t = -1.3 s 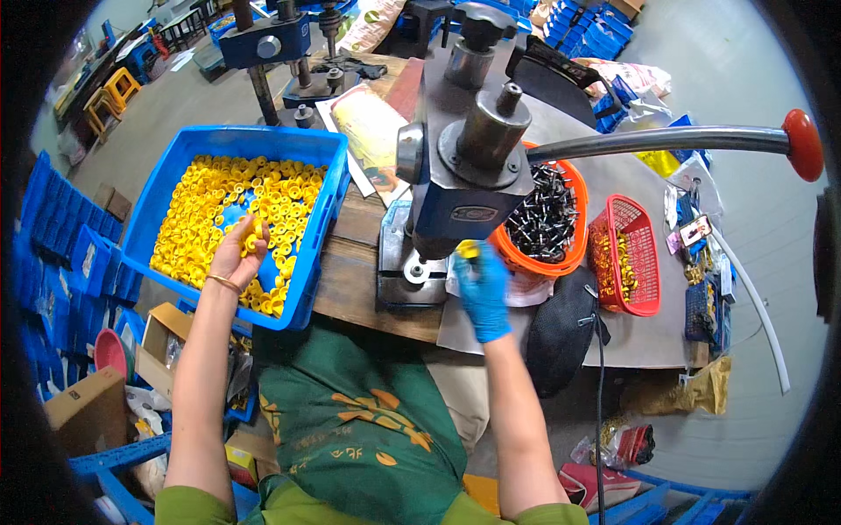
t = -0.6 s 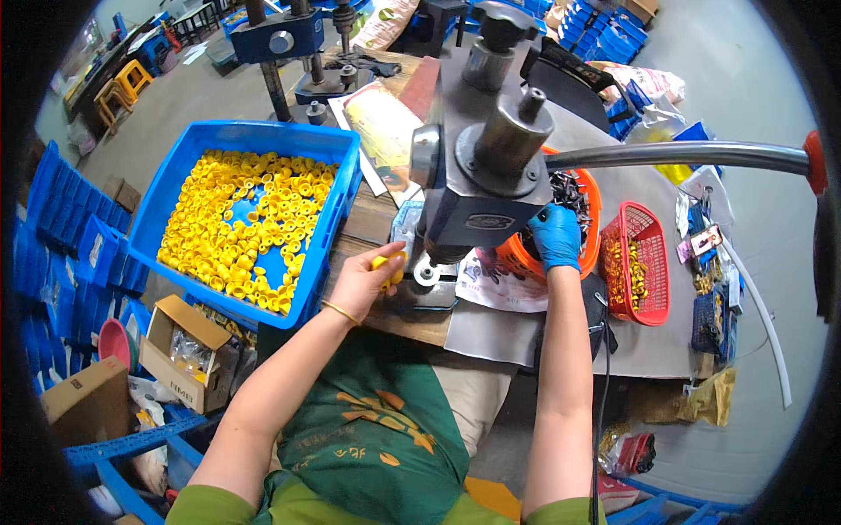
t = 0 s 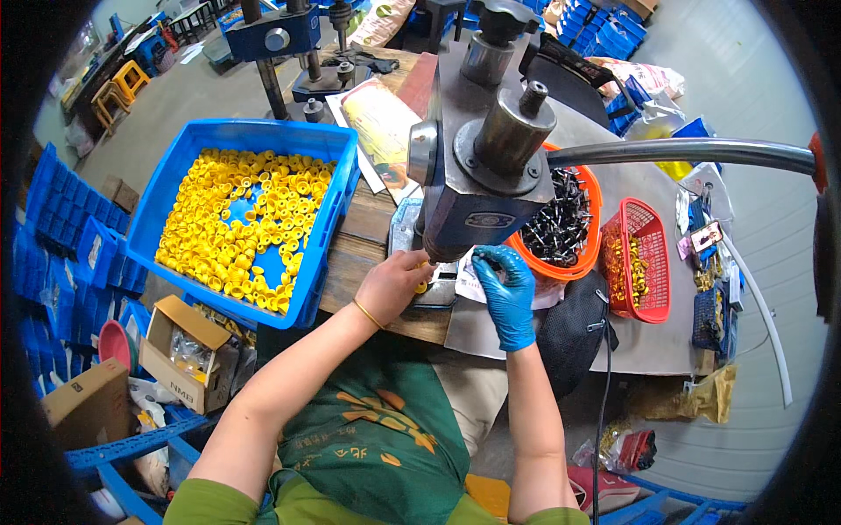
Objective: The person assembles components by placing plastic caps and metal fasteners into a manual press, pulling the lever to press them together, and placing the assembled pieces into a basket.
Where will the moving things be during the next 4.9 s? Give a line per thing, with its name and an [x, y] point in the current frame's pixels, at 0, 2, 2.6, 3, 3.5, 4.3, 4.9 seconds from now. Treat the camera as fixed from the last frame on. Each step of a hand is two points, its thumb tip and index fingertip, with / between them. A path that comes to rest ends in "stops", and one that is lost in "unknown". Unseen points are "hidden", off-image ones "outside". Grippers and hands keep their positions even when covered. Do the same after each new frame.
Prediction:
metal press lever with red knob: [696, 151] [696, 151] [696, 151] [696, 151] [669, 253] [699, 150] [699, 150]
handful of yellow plastic caps: [419, 285] [394, 292] [403, 275] [378, 276] [394, 284] [392, 267] [389, 272]
yellow plastic cap: hidden [425, 273] [448, 273] [431, 268] [433, 268] [442, 264] hidden
black metal pin: [491, 266] [426, 268] [439, 274] [428, 272] [431, 273] hidden hidden
yellow plastic cap: hidden [403, 266] [424, 270] hidden hidden hidden hidden
yellow plastic cap: hidden hidden hidden hidden hidden [412, 261] [425, 272]
left hand: [423, 281]/[433, 268] [399, 262]/[408, 262] [423, 278]/[420, 257] [391, 269]/[390, 250] [393, 259]/[399, 257] [413, 268]/[412, 260] [407, 268]/[409, 255]
right hand: [476, 265]/[480, 253] [470, 263]/[472, 246] [441, 280]/[456, 262] [424, 278]/[434, 262] [755, 327]/[750, 289] [438, 270]/[450, 255] [563, 245]/[568, 247]

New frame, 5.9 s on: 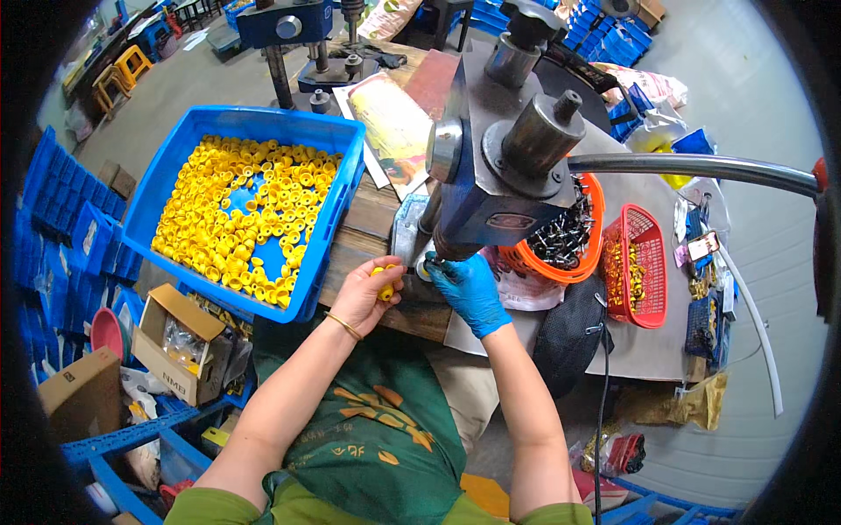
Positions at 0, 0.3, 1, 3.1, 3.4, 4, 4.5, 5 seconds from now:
metal press lever with red knob: [706, 165] [706, 165] [701, 191] [582, 291] [703, 161] stops
handful of yellow plastic caps: [385, 283] [379, 283] [394, 280] [383, 278] [387, 277] [418, 269] [403, 263] [400, 263]
yellow plastic cap: [428, 268] [428, 268] [428, 268] [428, 268] [428, 268] [646, 266] hidden hidden
left hand: [397, 268]/[398, 261] [392, 267]/[393, 259] [398, 256]/[405, 252] [392, 256]/[397, 253] [393, 257]/[398, 255] [431, 275]/[425, 263] [428, 271]/[422, 256] [421, 268]/[416, 253]
right hand: [437, 269]/[439, 259] [490, 258]/[496, 245] [728, 260]/[724, 210] [632, 292]/[653, 284] [514, 238]/[509, 230] [638, 261]/[649, 261] [554, 231]/[559, 225] [554, 203]/[565, 200]

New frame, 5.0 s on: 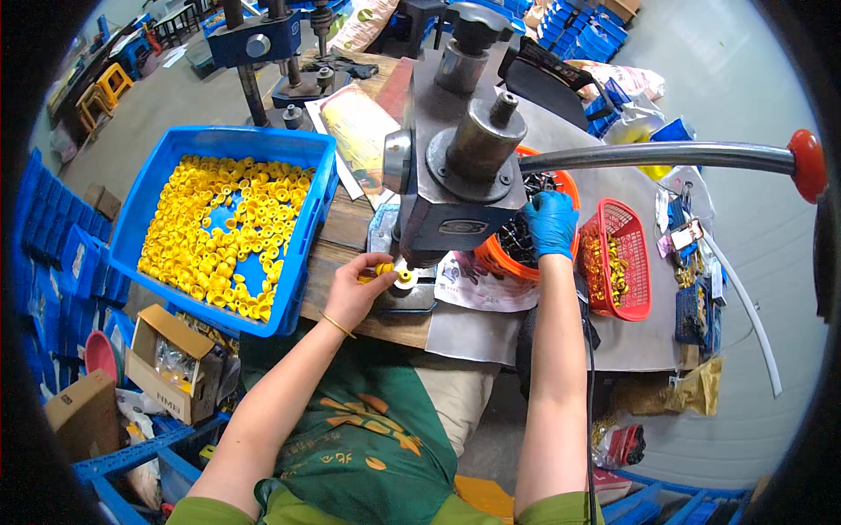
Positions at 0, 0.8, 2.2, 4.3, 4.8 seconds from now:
metal press lever with red knob: [675, 154] [675, 154] [675, 154] [671, 170] [672, 148]
yellow plastic cap: [405, 277] hidden [403, 278] [404, 274] [480, 250]
left hand: [396, 277]/[391, 262] [377, 282]/[375, 272] [384, 280]/[382, 269] [393, 281]/[386, 267] [394, 281]/[388, 266]
right hand: [528, 203]/[539, 199] [410, 281]/[415, 270] [409, 285]/[412, 272] [725, 258]/[696, 176] [472, 260]/[485, 244]

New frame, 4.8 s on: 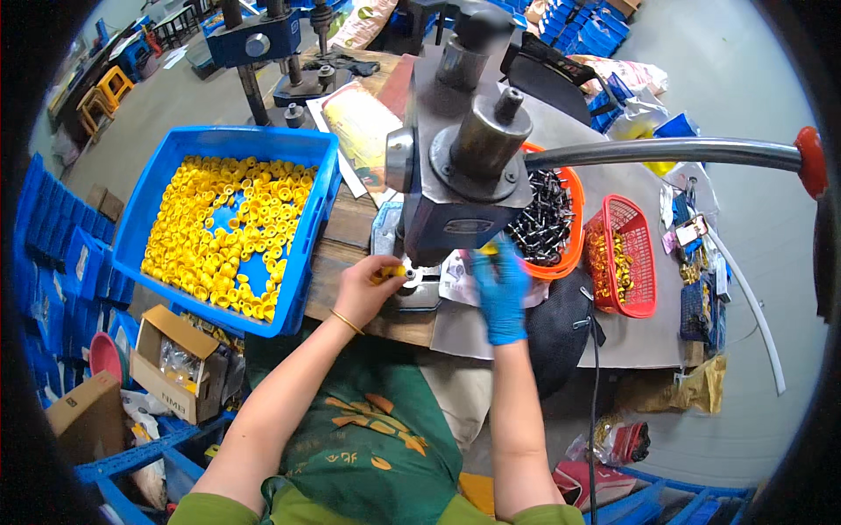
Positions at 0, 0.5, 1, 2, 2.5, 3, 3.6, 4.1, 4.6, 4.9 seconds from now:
metal press lever with red knob: [681, 150] [681, 150] [681, 150] [681, 150] [681, 150] [603, 278] [678, 150] stops
handful of yellow plastic caps: [390, 273] [393, 276] [381, 281] [367, 286] [366, 287] [379, 294] [370, 281] [365, 293] [360, 305] [363, 295]
yellow plastic cap: [399, 272] [410, 274] [413, 274] [413, 274] [413, 274] [413, 274] [413, 274] [422, 272] [430, 270] [420, 265]
yellow plastic cap: hidden hidden hidden hidden hidden hidden [387, 273] [422, 276] [413, 273] hidden
left hand: [402, 279]/[396, 263] [407, 281]/[405, 266] [401, 278]/[400, 270] [385, 283]/[387, 273] [384, 286]/[385, 274] [398, 292]/[395, 273] [392, 275]/[393, 266] [421, 279]/[418, 264] [356, 264]/[367, 290] [364, 276]/[370, 272]
right hand: [481, 258]/[494, 241] [516, 228]/[520, 227] [504, 222]/[514, 223] [418, 277]/[425, 273] [423, 277]/[430, 270] [652, 277]/[660, 298] [487, 238]/[487, 238] [452, 266]/[463, 251] [423, 284]/[441, 277] [414, 280]/[429, 279]

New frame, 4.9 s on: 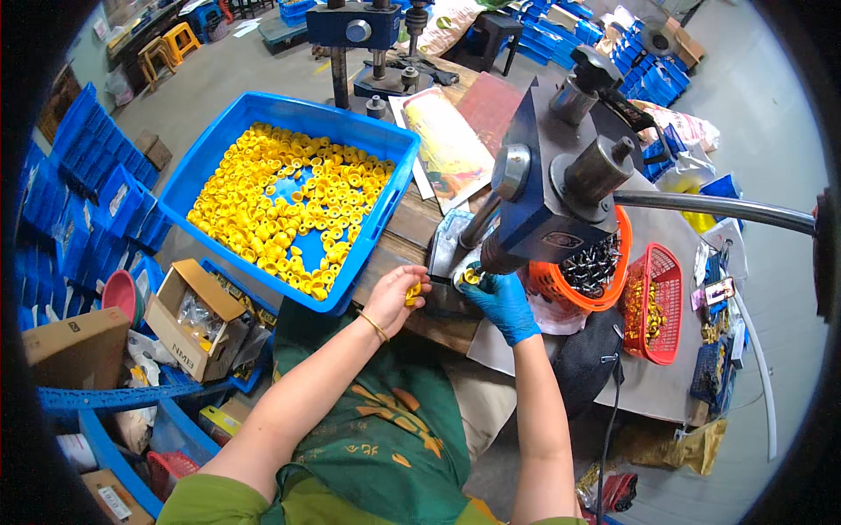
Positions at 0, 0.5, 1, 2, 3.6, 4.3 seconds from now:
metal press lever with red knob: [724, 206] [690, 281] [722, 208] [722, 208] [624, 321] [723, 203]
handful of yellow plastic caps: [413, 293] [435, 294] [433, 295] [452, 281] [430, 281] [425, 273]
left hand: [418, 274]/[424, 272] [440, 273]/[450, 275] [440, 276]/[443, 270] [465, 289]/[462, 272] [446, 281]/[445, 269] [442, 280]/[440, 270]
right hand: [464, 288]/[477, 290] [735, 336]/[731, 308] [620, 247]/[623, 223] [571, 269]/[575, 260] [677, 297]/[696, 293] [465, 290]/[473, 281]

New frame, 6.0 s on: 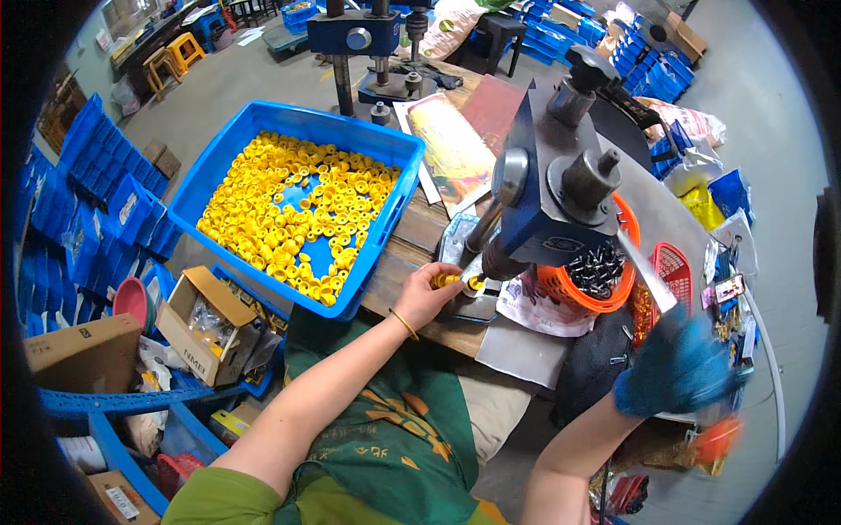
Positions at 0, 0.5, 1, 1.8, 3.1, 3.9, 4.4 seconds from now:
metal press lever with red knob: [668, 308] [731, 206] stops
handful of yellow plastic caps: [445, 281] [443, 278] [462, 286] [434, 283] hidden [446, 287] [434, 288]
yellow plastic cap: hidden hidden [474, 285] [474, 286] [474, 286] [492, 288] [475, 279]
left hand: [459, 285]/[456, 273] [460, 285]/[456, 273] [475, 296]/[472, 278] [451, 292]/[445, 278] [458, 283]/[460, 275] [464, 293]/[462, 278] [451, 291]/[451, 279]
right hand: [692, 343]/[650, 362] [474, 293]/[482, 277] [648, 284]/[659, 276] [489, 283]/[492, 277] [623, 249]/[639, 227] [488, 296]/[503, 286] [468, 291]/[478, 281]

